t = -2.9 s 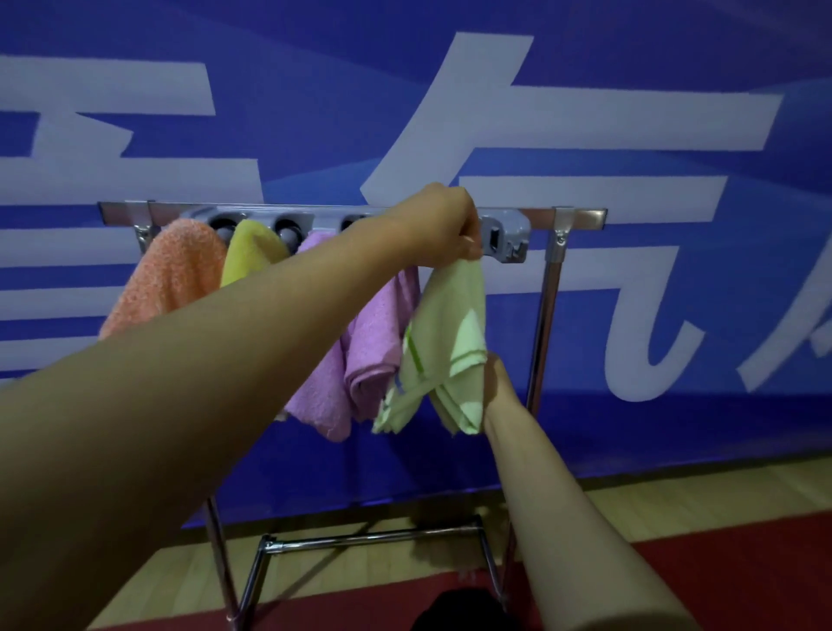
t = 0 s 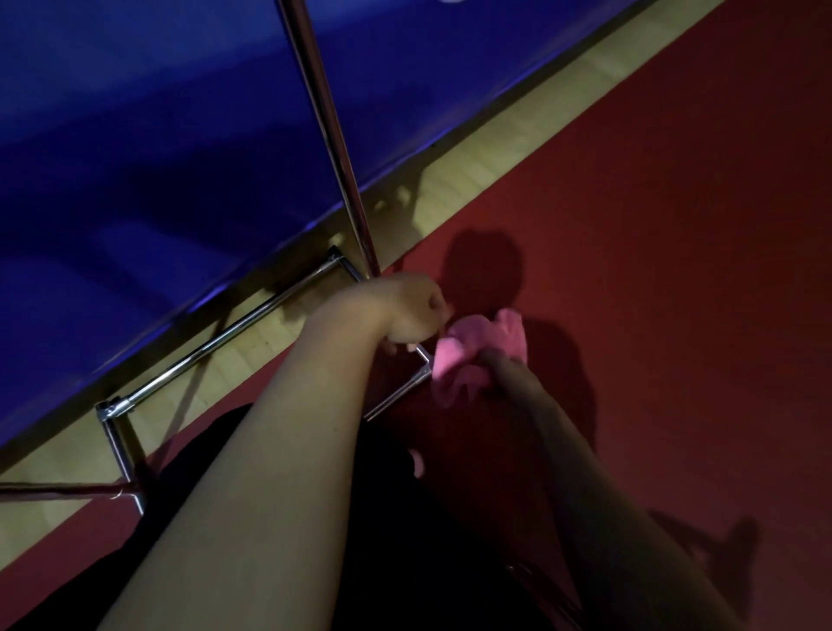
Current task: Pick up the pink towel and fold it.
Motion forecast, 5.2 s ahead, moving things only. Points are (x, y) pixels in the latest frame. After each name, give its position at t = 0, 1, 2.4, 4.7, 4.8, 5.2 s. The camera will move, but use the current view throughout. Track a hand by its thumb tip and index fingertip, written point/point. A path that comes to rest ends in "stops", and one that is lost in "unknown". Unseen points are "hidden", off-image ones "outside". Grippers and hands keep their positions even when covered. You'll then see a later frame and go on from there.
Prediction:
pink towel: (476, 351) (100, 404) outside outside outside outside
left hand: (443, 309)/(434, 325) outside/(74, 395) outside unknown
right hand: (480, 339)/(479, 343) (10, 209)/outside (5, 460)/(34, 499) outside outside (59, 296)/(46, 269)

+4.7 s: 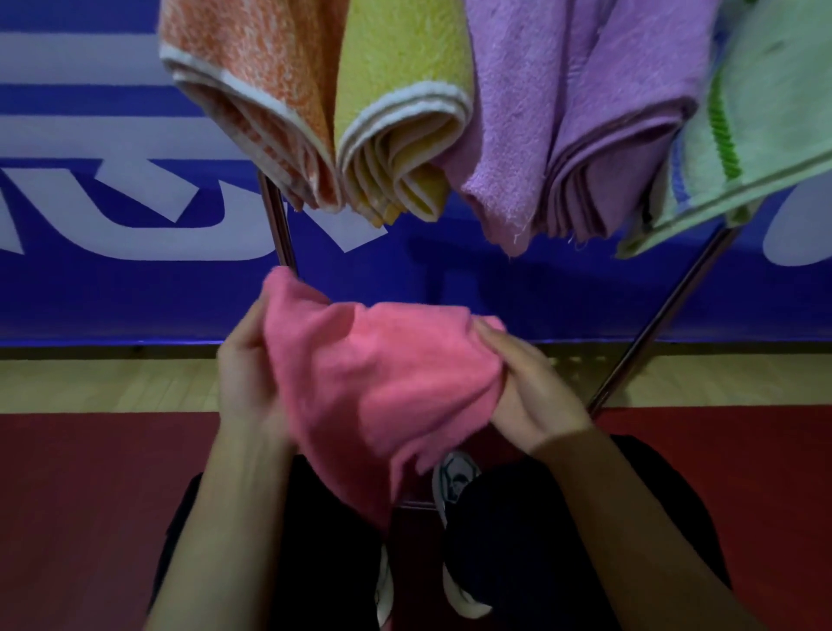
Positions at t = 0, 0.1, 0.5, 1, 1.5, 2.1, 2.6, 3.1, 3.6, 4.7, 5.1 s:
pink towel: (383, 384) (409, 397) (426, 393) (436, 386) (433, 434) (416, 422) (399, 402) (428, 444) (431, 448) (429, 449) (426, 434)
right hand: (473, 327)/(446, 325) (505, 325)/(494, 322) (560, 319)/(556, 304) (588, 309)/(573, 302) (468, 346)/(458, 312) (429, 412)/(435, 398) (445, 417)/(458, 418) (459, 363)/(456, 387) (441, 371)/(449, 389) (447, 366)/(440, 358) (440, 372)/(436, 364)

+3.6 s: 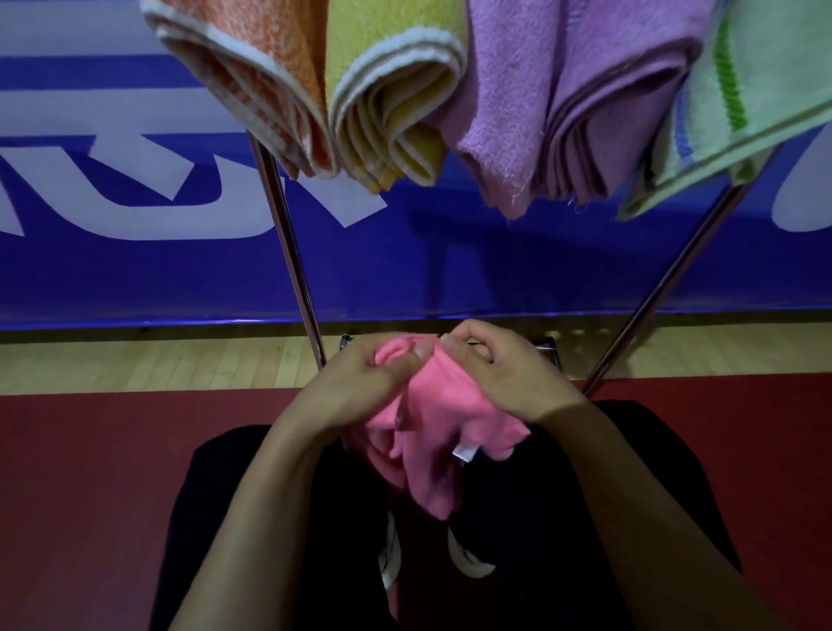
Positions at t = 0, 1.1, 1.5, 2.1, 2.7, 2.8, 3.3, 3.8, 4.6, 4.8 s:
pink towel: (432, 414) (430, 415) (427, 400) (431, 398) (433, 406) (430, 403) (441, 416) (443, 409) (461, 405) (471, 403)
left hand: (431, 341)/(437, 365) (451, 325)/(461, 352) (430, 327)/(454, 337) (428, 335)/(443, 353) (430, 317)/(412, 366) (433, 317)/(413, 366) (447, 334)/(445, 365) (468, 374)/(456, 384) (385, 453)/(405, 432) (367, 459)/(380, 443)
right hand: (441, 340)/(449, 358) (446, 334)/(439, 326) (440, 340)/(436, 332) (467, 314)/(471, 325) (459, 332)/(459, 327) (454, 336)/(455, 332) (456, 331)/(460, 328) (473, 321)/(462, 305) (534, 298)/(519, 287) (585, 286)/(571, 277)

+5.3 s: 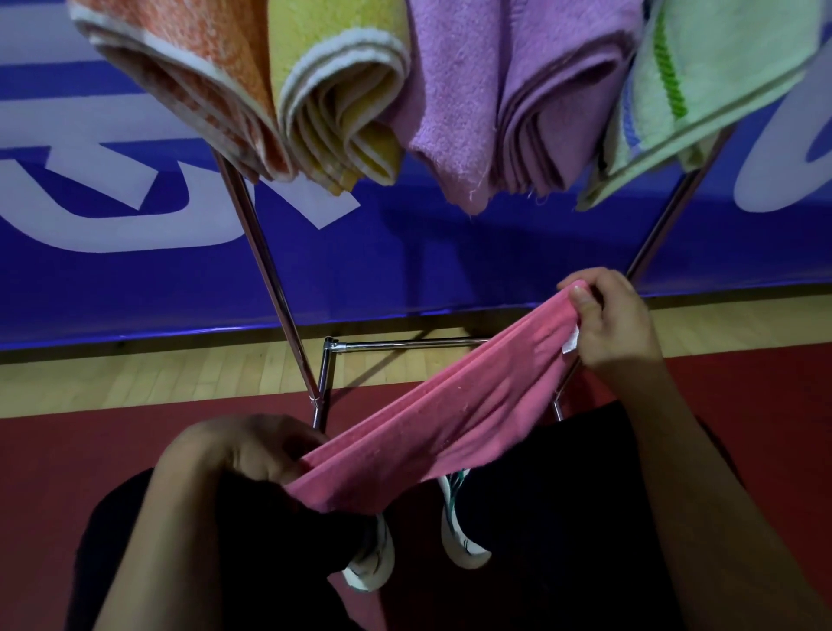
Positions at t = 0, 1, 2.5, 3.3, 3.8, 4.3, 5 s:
pink towel: (449, 414) (460, 396) (380, 389) (422, 377) (432, 391) (422, 406) (423, 413)
left hand: (304, 476)/(331, 456) (334, 412)/(349, 416) (319, 288)/(330, 305) (380, 314)/(385, 330) (439, 330)/(442, 336) (419, 321)/(425, 325) (423, 322)/(421, 341)
right hand: (579, 289)/(561, 290) (578, 280)/(567, 284) (429, 416)/(447, 406) (456, 303)/(442, 332) (443, 314)/(437, 321) (435, 349)/(421, 325) (428, 338)/(425, 323)

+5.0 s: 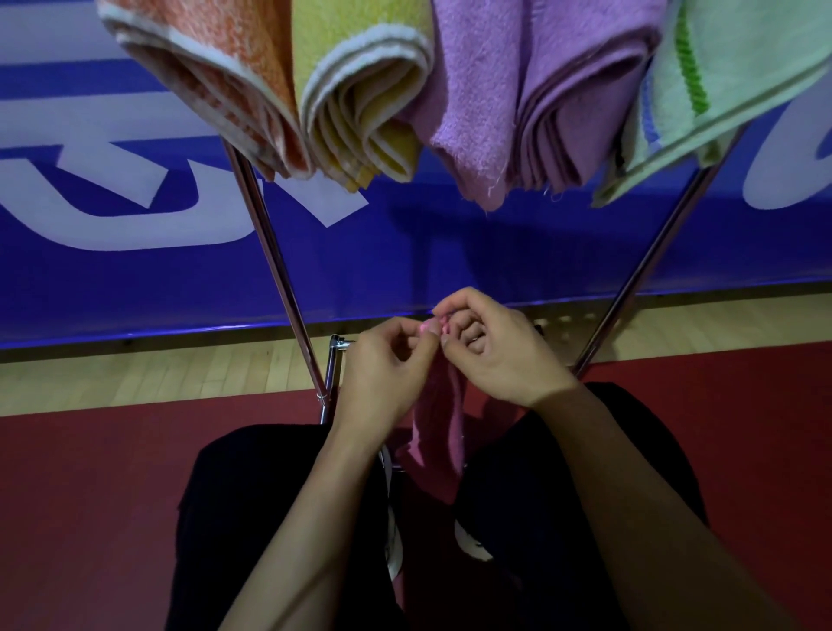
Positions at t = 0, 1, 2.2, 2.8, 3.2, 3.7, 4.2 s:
pink towel: (437, 410) (432, 409) (431, 411) (428, 403) (412, 378) (390, 370) (400, 389)
left hand: (436, 319)/(434, 338) (430, 328)/(438, 333) (450, 336)/(443, 333) (389, 331)/(389, 343) (359, 312)/(367, 317) stops
right hand: (442, 335)/(439, 320) (441, 334)/(428, 321) (441, 339)/(429, 315) (456, 401)/(469, 387) (461, 376)/(466, 352) (454, 356)/(445, 346) (441, 383)/(461, 392)

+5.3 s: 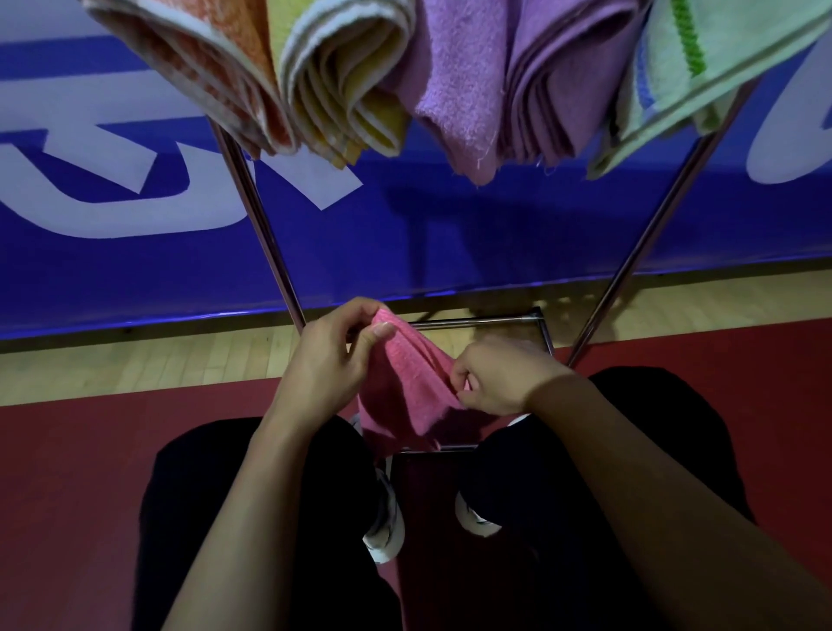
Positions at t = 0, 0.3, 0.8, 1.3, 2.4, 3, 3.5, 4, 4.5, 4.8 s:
pink towel: (410, 384) (391, 372) (370, 370) (406, 374) (417, 363) (460, 324) (436, 361) (434, 356) (434, 358) (449, 384)
left hand: (385, 322)/(390, 323) (355, 310)/(359, 314) (342, 303)/(348, 311) (337, 297)/(342, 305) (335, 272)/(365, 283) (371, 275)/(408, 313) (374, 308)/(378, 308) (388, 360)/(393, 347) (376, 354)/(376, 341) (400, 374)/(397, 311)
right hand: (461, 391)/(463, 399) (446, 376)/(449, 377) (416, 419)/(444, 404) (456, 338)/(479, 350) (443, 312)/(406, 321) (470, 300)/(454, 272) (475, 307)/(462, 296) (470, 338)/(461, 320) (457, 331)/(467, 329) (440, 330)/(446, 320)

